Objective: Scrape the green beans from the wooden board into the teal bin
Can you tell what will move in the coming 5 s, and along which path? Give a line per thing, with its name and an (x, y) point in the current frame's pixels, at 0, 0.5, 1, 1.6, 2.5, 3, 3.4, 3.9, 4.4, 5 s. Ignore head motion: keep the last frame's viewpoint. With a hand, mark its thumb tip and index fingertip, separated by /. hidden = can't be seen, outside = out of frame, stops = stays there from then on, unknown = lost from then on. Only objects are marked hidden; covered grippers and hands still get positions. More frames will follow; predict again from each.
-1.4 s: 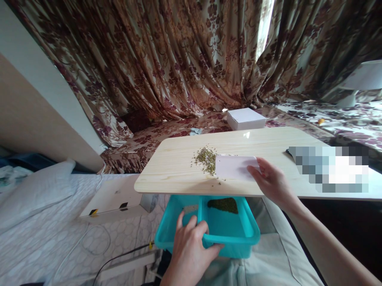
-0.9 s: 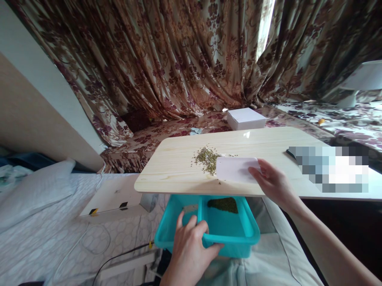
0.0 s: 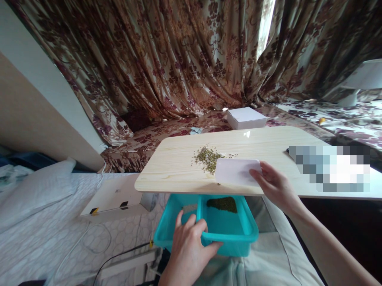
teal divided plastic bin: (206, 225) (209, 226) (214, 228) (216, 228) (233, 234) (207, 228) (205, 227) stops
white plastic scraper card: (238, 172) (249, 176) (249, 173) (252, 172) (226, 184) (247, 165) (244, 166) (241, 168) (239, 168) (234, 167)
left hand: (213, 239)/(207, 239) (217, 241)/(209, 241) (221, 245)/(213, 242) (227, 245)/(217, 241) (246, 257)/(231, 243) (213, 244)/(207, 242) (211, 242)/(205, 241) stops
right hand: (247, 169)/(250, 172) (261, 175)/(261, 174) (259, 169)/(262, 172) (263, 170)/(264, 170) (238, 184)/(239, 188) (257, 163)/(257, 165) (252, 164)/(253, 166) (251, 165)/(253, 170) (248, 166)/(251, 170) (244, 164)/(245, 168)

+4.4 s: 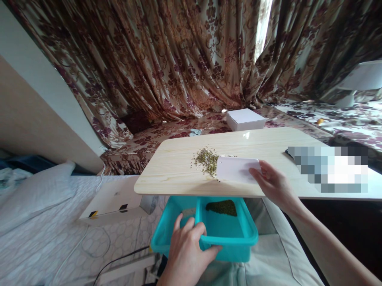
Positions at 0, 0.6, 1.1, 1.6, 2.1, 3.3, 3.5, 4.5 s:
teal divided plastic bin: (204, 228) (204, 228) (204, 228) (204, 228) (201, 227) (200, 227) (198, 227) (215, 231)
white plastic scraper card: (238, 170) (233, 168) (241, 169) (243, 172) (237, 173) (237, 177) (229, 175) (256, 174)
left hand: (211, 243)/(204, 243) (211, 242)/(204, 242) (211, 243)/(204, 243) (211, 243)/(204, 243) (210, 241)/(202, 241) (208, 240)/(200, 240) (206, 239)/(198, 239) (222, 248)/(214, 244)
right hand: (248, 168)/(250, 172) (243, 165)/(244, 169) (251, 165)/(254, 171) (252, 169)/(256, 173) (247, 171)/(250, 174) (248, 176)/(251, 181) (239, 174)/(242, 178) (267, 172)/(270, 176)

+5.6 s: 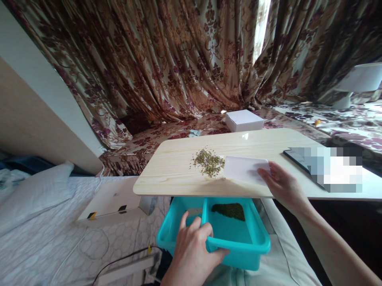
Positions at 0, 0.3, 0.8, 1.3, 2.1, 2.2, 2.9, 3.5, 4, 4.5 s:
teal divided plastic bin: (213, 232) (213, 232) (212, 232) (210, 231) (233, 235) (235, 236) (247, 238) (247, 239) (247, 238) (243, 237)
white plastic scraper card: (247, 170) (248, 172) (251, 183) (249, 171) (236, 173) (233, 176) (242, 183) (238, 180) (234, 176) (225, 189)
left hand: (221, 249)/(212, 244) (221, 248)/(211, 244) (219, 247)/(210, 244) (216, 246)/(208, 244) (248, 258)/(232, 242) (250, 258)/(234, 240) (264, 266)/(243, 242) (263, 267)/(243, 242) (263, 266)/(243, 242) (258, 263)/(239, 241)
right hand: (257, 168)/(259, 172) (258, 169)/(262, 174) (265, 181)/(266, 181) (260, 169)/(260, 170) (246, 173)/(249, 177) (244, 175)/(247, 180) (254, 187)/(258, 191) (250, 182)/(252, 184) (244, 176)/(245, 179) (238, 187)/(238, 189)

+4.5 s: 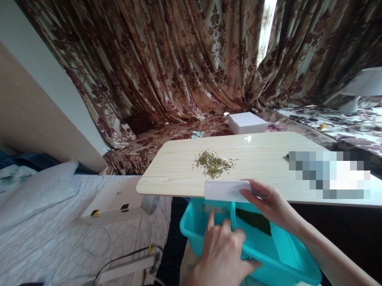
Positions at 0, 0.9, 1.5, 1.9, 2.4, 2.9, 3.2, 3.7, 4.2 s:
teal divided plastic bin: (245, 240) (200, 233) (200, 231) (199, 231) (199, 231) (200, 229) (199, 229) (193, 230) (202, 233)
white plastic scraper card: (228, 191) (229, 169) (233, 173) (232, 176) (231, 177) (234, 178) (233, 179) (233, 181) (231, 182)
pile of green beans: (213, 164) (205, 161) (207, 161) stops
left hand: (260, 267)/(241, 244) (206, 248)/(200, 245) (205, 247)/(198, 246) (205, 248)/(198, 245) (205, 247)/(199, 245) (205, 245)/(198, 243) (205, 245)/(198, 242) (199, 246)/(192, 244) (210, 251)/(201, 245)
right hand: (241, 189)/(241, 191) (239, 168)/(238, 171) (242, 172)/(244, 176) (242, 175)/(244, 178) (242, 176)/(242, 178) (244, 177)/(245, 180) (243, 178)/(244, 180) (244, 182)/(246, 186) (242, 183)/(242, 185)

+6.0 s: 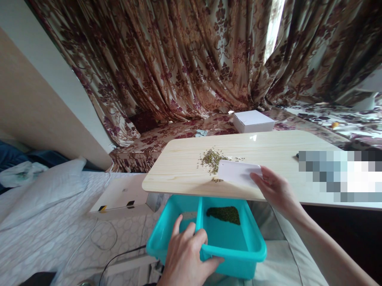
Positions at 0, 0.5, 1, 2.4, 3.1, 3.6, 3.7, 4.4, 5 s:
white plastic scraper card: (240, 173) (238, 175) (238, 178) (236, 181) (235, 184) (230, 186) (229, 182) (239, 177) (242, 179)
right hand: (248, 173)/(253, 178) (248, 174)/(251, 180) (248, 177)/(250, 179) (247, 180)/(251, 185) (246, 183)/(250, 187) (241, 185)/(246, 191) (240, 183)/(246, 190) (250, 178)/(252, 179) (255, 181)/(253, 178)

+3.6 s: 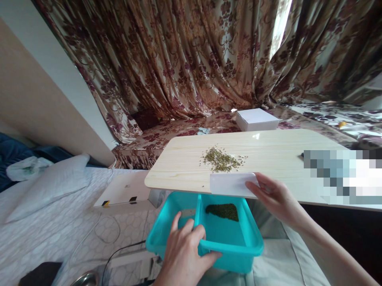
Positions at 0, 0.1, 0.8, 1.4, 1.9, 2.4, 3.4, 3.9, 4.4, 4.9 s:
teal divided plastic bin: (204, 231) (204, 231) (205, 231) (212, 233) (211, 234) (211, 233) (216, 235) (216, 235) (213, 233) (205, 231)
white plastic scraper card: (233, 184) (233, 180) (243, 175) (246, 177) (243, 179) (246, 180) (246, 175) (234, 176) (234, 178) (242, 184)
left hand: (210, 247)/(203, 245) (210, 247)/(202, 245) (211, 250)/(202, 246) (217, 252)/(209, 247) (217, 252)/(210, 247) (217, 253)/(209, 247) (223, 253)/(213, 247) (224, 254)/(213, 249) (219, 251)/(211, 247) (215, 248)/(206, 243)
right hand: (245, 183)/(250, 189) (244, 181)/(249, 188) (254, 176)/(256, 177) (260, 179)/(257, 176) (256, 180)/(254, 180) (259, 181)/(258, 181) (258, 175)/(256, 175) (245, 176)/(242, 174) (245, 178)/(242, 176) (255, 183)/(258, 187)

